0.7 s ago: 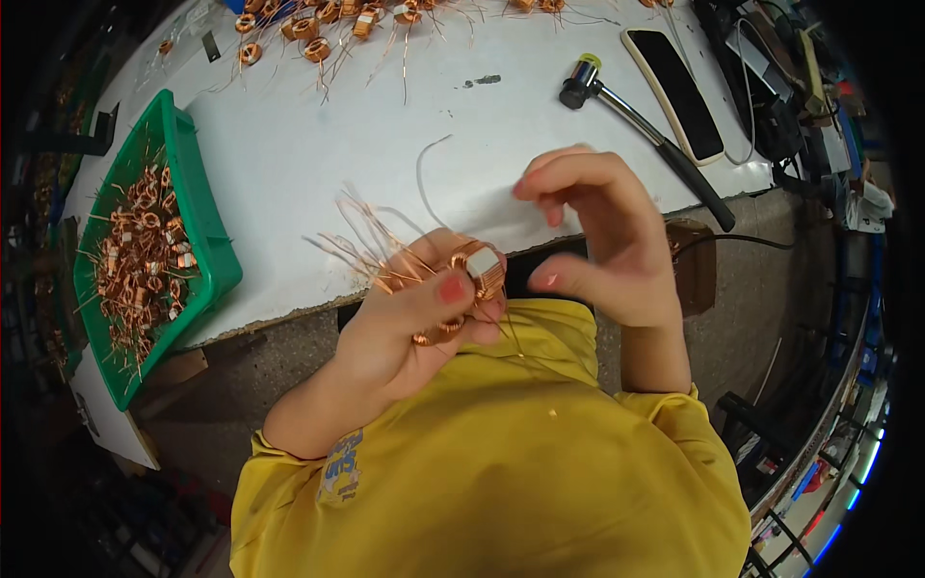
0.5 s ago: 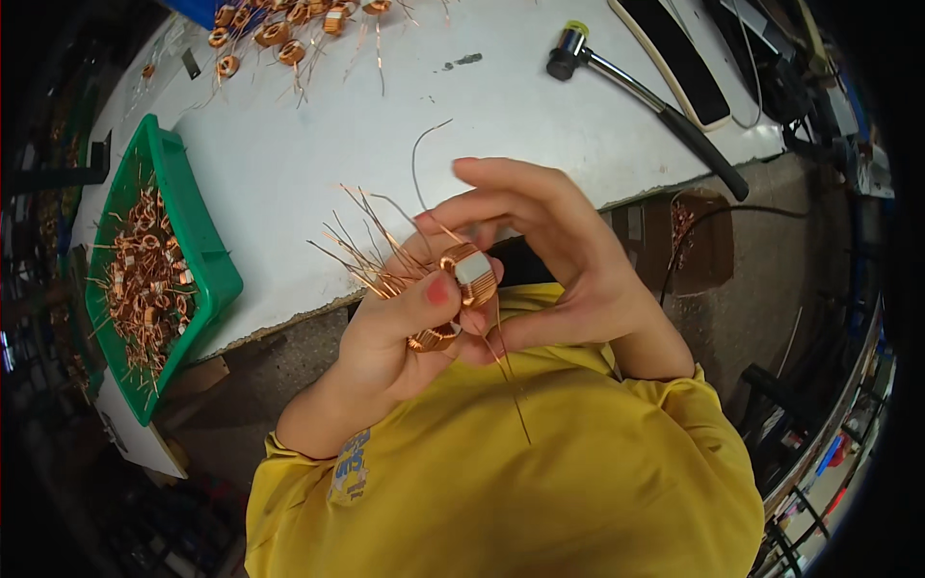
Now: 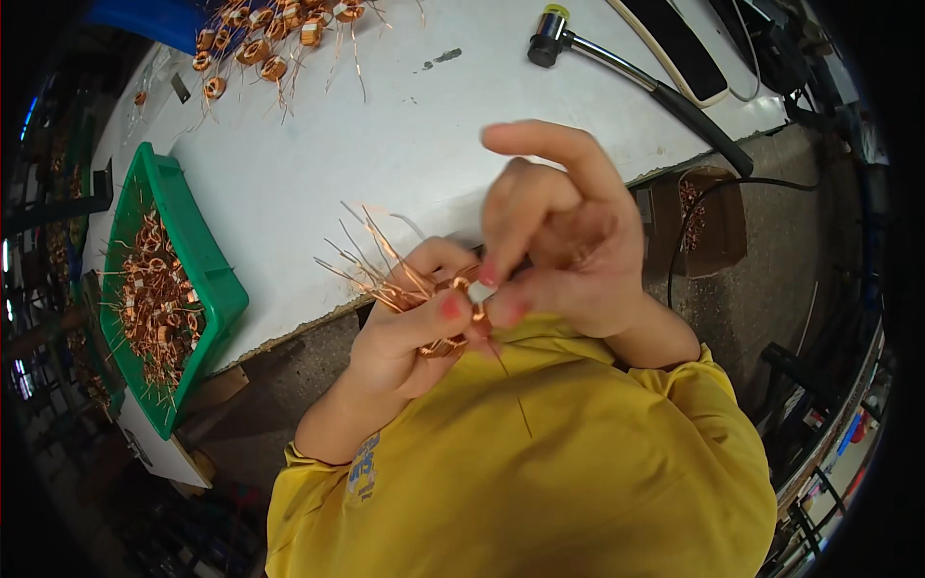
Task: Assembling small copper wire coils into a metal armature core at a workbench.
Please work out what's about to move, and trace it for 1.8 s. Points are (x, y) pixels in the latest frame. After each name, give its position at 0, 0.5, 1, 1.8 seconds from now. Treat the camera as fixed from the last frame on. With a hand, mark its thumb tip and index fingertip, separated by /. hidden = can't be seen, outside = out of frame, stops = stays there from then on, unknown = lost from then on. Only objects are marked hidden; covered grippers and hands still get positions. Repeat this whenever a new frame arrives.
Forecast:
copper wire coil with white core: (473, 295) (494, 287) (498, 295) hidden
bunch of copper coils with long leads: (416, 303) (434, 308) (437, 302) (468, 356)
left hand: (449, 302)/(477, 252) (478, 305)/(490, 254) (492, 311)/(488, 265) (528, 368)/(499, 337)
right hand: (509, 366)/(491, 128) (499, 359)/(478, 158) (528, 358)/(499, 171) (507, 305)/(469, 316)

